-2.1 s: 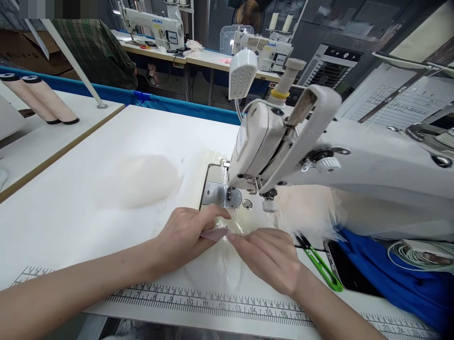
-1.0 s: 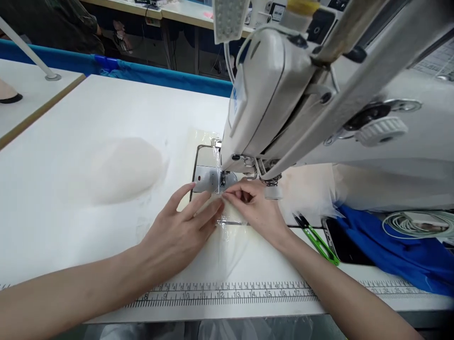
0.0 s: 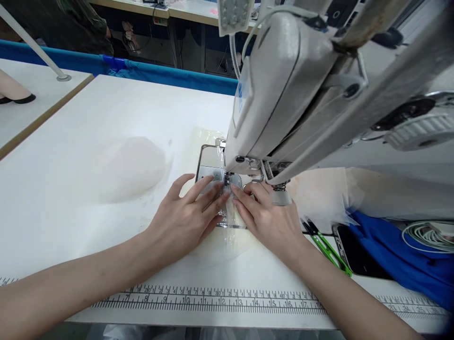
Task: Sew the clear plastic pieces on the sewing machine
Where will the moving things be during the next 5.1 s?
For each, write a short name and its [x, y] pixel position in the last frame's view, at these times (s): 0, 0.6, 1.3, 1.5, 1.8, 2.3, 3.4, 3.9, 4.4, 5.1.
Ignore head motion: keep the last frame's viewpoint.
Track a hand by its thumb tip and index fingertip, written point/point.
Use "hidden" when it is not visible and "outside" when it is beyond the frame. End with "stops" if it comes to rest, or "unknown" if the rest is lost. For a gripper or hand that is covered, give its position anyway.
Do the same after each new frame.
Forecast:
clear sheer piece: [227, 219] [225, 219] [226, 221] [227, 223] [228, 209] [229, 208] [227, 201] [227, 194] [228, 200] [227, 196]
left hand: [221, 209]/[232, 193] [220, 207]/[232, 192] [210, 251]/[209, 233] [204, 229]/[204, 234] [210, 213]/[222, 204] [223, 212]/[212, 224] [217, 212]/[232, 201] [221, 194]/[228, 194] [219, 206]/[229, 199] [215, 207]/[228, 197]
right hand: [238, 199]/[234, 189] [237, 198]/[234, 186] [245, 236]/[238, 231] [246, 226]/[242, 233] [248, 220]/[235, 218] [251, 214]/[237, 210] [243, 210]/[233, 211] [240, 194]/[233, 192] [239, 201]/[231, 200] [239, 204]/[230, 203]

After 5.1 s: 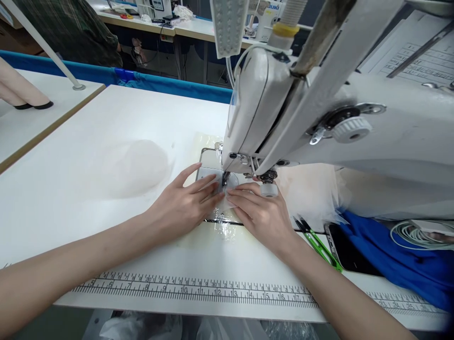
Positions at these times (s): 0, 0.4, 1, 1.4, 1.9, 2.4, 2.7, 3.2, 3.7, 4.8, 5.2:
clear sheer piece: [224, 194] [223, 191] [221, 186] [222, 184] [220, 193] [221, 198] [224, 199] [225, 199] [223, 201] [223, 199] [224, 197]
left hand: [213, 203]/[226, 195] [211, 200]/[222, 194] [213, 195]/[223, 190] [214, 191]/[223, 186] [222, 209]/[214, 192] [216, 198]/[223, 193] [220, 207]/[225, 194] [222, 209]/[226, 194] [223, 222]/[227, 194] [213, 210]/[223, 201] [213, 209]/[222, 199]
right hand: [235, 201]/[227, 200] [236, 200]/[228, 197] [235, 197]/[228, 194] [235, 194]/[229, 189] [249, 195]/[231, 190] [241, 204]/[227, 204] [241, 201]/[229, 194] [241, 200]/[230, 190] [238, 203]/[229, 194] [236, 212]/[228, 215] [236, 211]/[228, 213]

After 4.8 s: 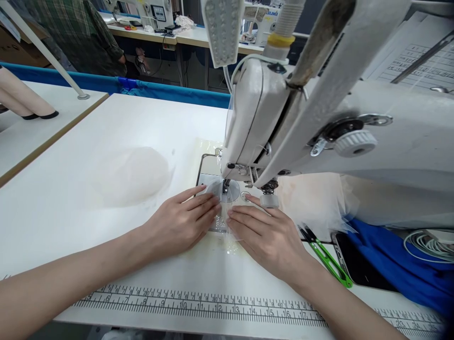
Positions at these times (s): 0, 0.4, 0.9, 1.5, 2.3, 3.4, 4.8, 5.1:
clear sheer piece: [223, 208] [224, 206] [223, 200] [222, 196] [221, 192] [215, 206] [214, 254] [220, 259]
left hand: [213, 219]/[223, 209] [213, 218]/[222, 208] [214, 214]/[225, 205] [217, 214]/[224, 202] [220, 207]/[223, 192] [203, 201]/[211, 194] [211, 220]/[205, 220] [218, 210]/[211, 214]
right hand: [236, 222]/[228, 224] [237, 221]/[228, 222] [239, 213]/[228, 212] [233, 215]/[227, 211] [230, 208]/[228, 197] [235, 210]/[231, 204] [233, 221]/[234, 222] [230, 225]/[230, 227]

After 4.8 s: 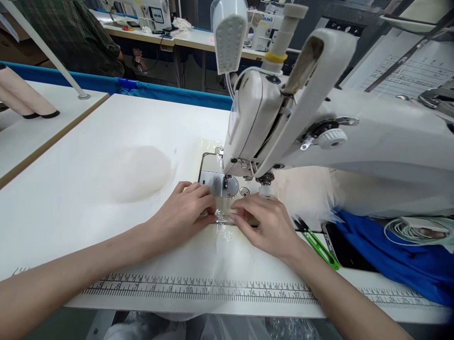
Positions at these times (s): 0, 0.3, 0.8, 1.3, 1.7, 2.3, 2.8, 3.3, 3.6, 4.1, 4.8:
clear sheer piece: [219, 244] [224, 247] [216, 251] [216, 254] [215, 255] [214, 260] [212, 256] [204, 271] [198, 273] stops
green thread snips: [318, 246] [318, 246] [318, 246] [318, 246] [318, 246] [318, 246] [307, 242] [286, 263] [253, 254] [251, 255] [250, 253]
left hand: [215, 213]/[210, 213] [222, 202]/[215, 208] [229, 215]/[226, 226] [231, 220]/[223, 234] [230, 225]/[223, 238] [230, 226]/[226, 238] [230, 227]/[213, 250] [226, 234]/[226, 249] [225, 238]/[223, 253] stops
right hand: [235, 214]/[236, 214] [233, 217]/[233, 219] [240, 212]/[231, 212] [240, 219]/[231, 224] [239, 217]/[233, 223] [253, 210]/[245, 213] [321, 251]/[308, 234] [285, 265]/[267, 239] [246, 253]/[234, 228] [244, 253]/[231, 228] [241, 253]/[229, 228]

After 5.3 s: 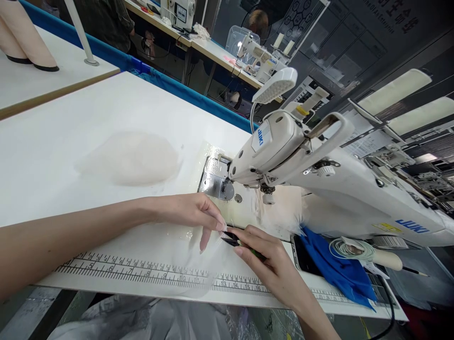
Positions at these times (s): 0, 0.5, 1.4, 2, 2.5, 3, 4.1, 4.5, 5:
green thread snips: [243, 246] [244, 245] [244, 244] [243, 243] [247, 240] [240, 240] [254, 237] [242, 231] [240, 234]
right hand: [237, 246]/[225, 225] [238, 244]/[225, 226] [243, 247]/[230, 226] [242, 247]/[230, 225] [229, 237]/[231, 233] [221, 235]/[223, 234] [243, 232]/[233, 217] [241, 233]/[235, 219] [239, 236]/[230, 223]

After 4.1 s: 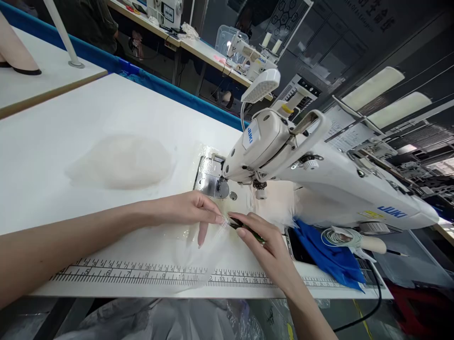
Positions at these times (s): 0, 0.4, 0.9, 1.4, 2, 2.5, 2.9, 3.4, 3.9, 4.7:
clear sheer piece: [201, 252] [199, 253] [196, 259] [194, 262] [197, 263] [197, 262] [198, 261] [206, 241] [214, 216] [209, 213]
green thread snips: [248, 231] [237, 226] [235, 229] [233, 232] [238, 237] [237, 236] [268, 244] [284, 243] [286, 237] [286, 237]
left hand: [228, 220]/[213, 240] [228, 219]/[217, 240] [226, 226]/[219, 243] [223, 232]/[218, 248] [223, 231]/[223, 245] [223, 231]/[223, 245] [225, 224]/[214, 243] [227, 223]/[221, 223] [211, 198]/[213, 201] [217, 204]/[219, 204]
right hand: [238, 228]/[228, 214] [236, 228]/[230, 215] [234, 232]/[225, 220] [230, 233]/[217, 225] [235, 235]/[221, 226] [232, 234]/[219, 226] [259, 241]/[252, 225] [279, 240]/[273, 229] [220, 224]/[220, 220] [222, 205]/[223, 208]

